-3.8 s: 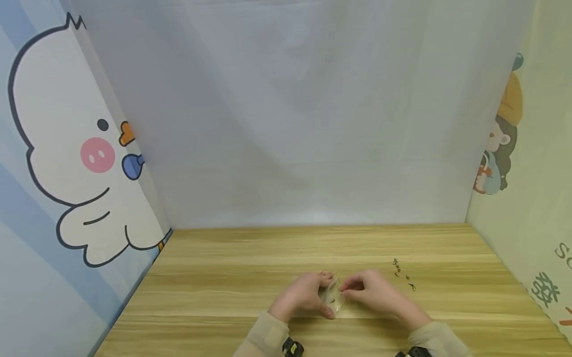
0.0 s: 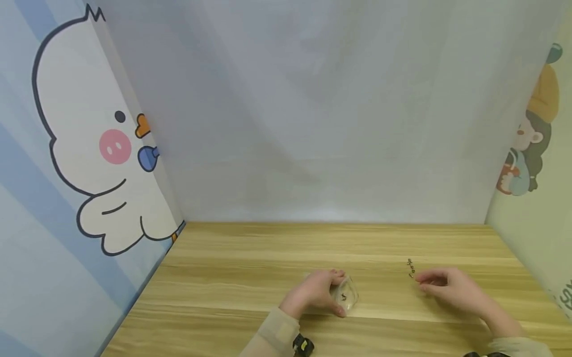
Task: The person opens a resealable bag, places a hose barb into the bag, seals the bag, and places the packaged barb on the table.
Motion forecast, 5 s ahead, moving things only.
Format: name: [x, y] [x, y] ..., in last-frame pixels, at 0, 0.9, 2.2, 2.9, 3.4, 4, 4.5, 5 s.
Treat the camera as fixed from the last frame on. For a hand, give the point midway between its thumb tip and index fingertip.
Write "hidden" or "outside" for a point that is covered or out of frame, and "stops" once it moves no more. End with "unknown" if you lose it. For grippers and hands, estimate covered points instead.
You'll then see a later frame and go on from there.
small dark screw: [431, 291] [431, 291] [429, 291] [429, 291] [428, 292] [415, 293] [392, 295] [369, 294]
right hand: [406, 278] [417, 285] [418, 286] [417, 286] [417, 287] [405, 288] [383, 289] [362, 288]

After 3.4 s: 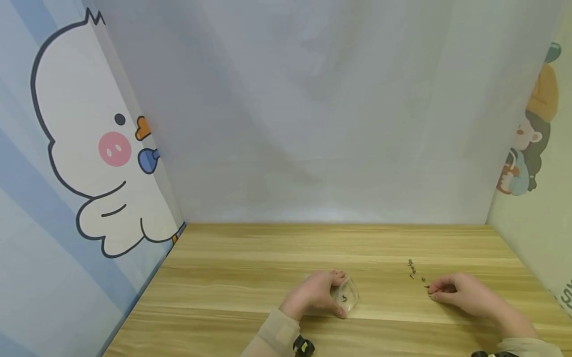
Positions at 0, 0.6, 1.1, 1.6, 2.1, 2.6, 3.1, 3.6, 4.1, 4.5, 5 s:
small dark screw: [429, 293] [416, 294] [393, 296] [370, 295] [359, 292] [353, 291] [350, 290] [346, 299] stops
right hand: [418, 288] [405, 288] [384, 290] [362, 289] [351, 286] [347, 286] stops

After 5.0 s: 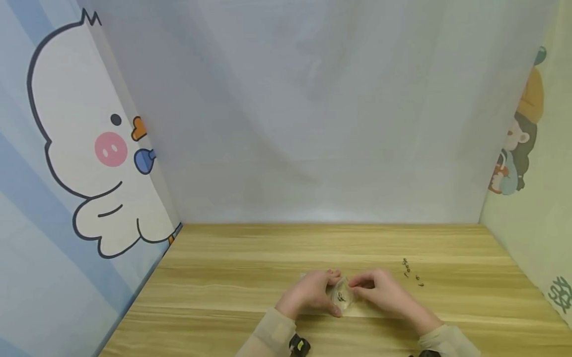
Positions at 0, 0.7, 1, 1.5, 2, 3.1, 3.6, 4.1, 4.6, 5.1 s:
right hand: [343, 283] [369, 280] [382, 278] [402, 276] [409, 275] [407, 279] [407, 280] [407, 280] [406, 280] [400, 281]

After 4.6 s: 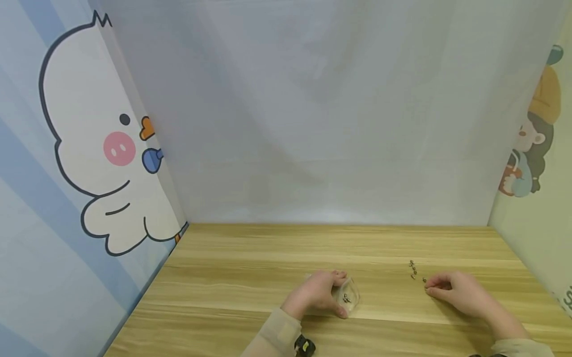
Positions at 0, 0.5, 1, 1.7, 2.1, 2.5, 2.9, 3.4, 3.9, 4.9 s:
small dark screw: [425, 289] [420, 290] [392, 291] [354, 290] [349, 290] [348, 299] [348, 299] hidden hidden hidden
right hand: [413, 283] [407, 284] [382, 287] [346, 284] [343, 285] [344, 286] [345, 285] [346, 286] [364, 281] [406, 271]

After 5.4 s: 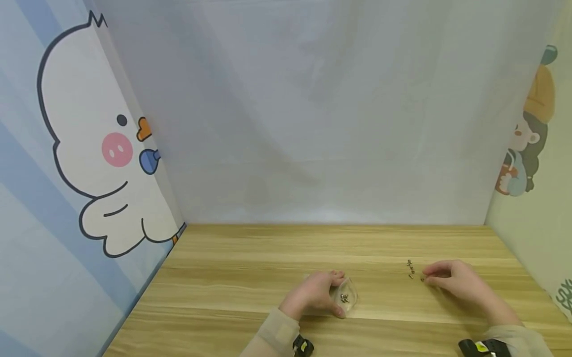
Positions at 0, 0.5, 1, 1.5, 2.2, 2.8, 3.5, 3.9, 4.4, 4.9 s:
small dark screw: [423, 280] [423, 280] [421, 281] [420, 282] [420, 282] [419, 283] [396, 286] [376, 292] [357, 294] [353, 291]
right hand: [412, 271] [409, 273] [409, 275] [408, 274] [409, 276] [408, 276] [385, 280] [366, 286] [348, 288] [345, 286]

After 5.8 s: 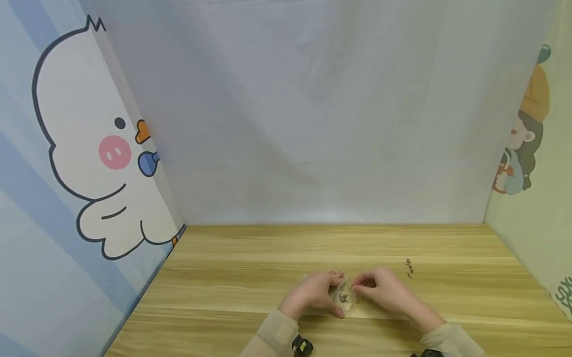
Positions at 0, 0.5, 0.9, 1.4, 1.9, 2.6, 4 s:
small dark screw: [353, 288] [345, 296] hidden hidden hidden hidden hidden

